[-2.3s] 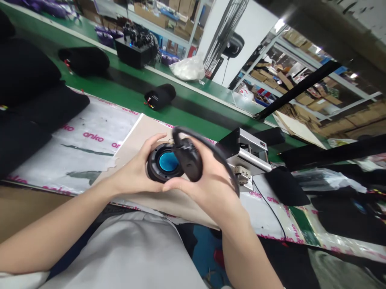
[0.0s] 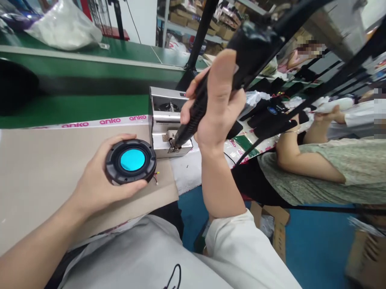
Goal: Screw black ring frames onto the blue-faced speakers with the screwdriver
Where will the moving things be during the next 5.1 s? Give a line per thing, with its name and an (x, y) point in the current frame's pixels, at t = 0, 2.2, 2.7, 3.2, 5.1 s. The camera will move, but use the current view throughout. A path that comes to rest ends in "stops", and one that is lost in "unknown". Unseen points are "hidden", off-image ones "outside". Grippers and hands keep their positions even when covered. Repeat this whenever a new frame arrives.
black electric screwdriver: (220, 84) hidden hidden (240, 74) hidden

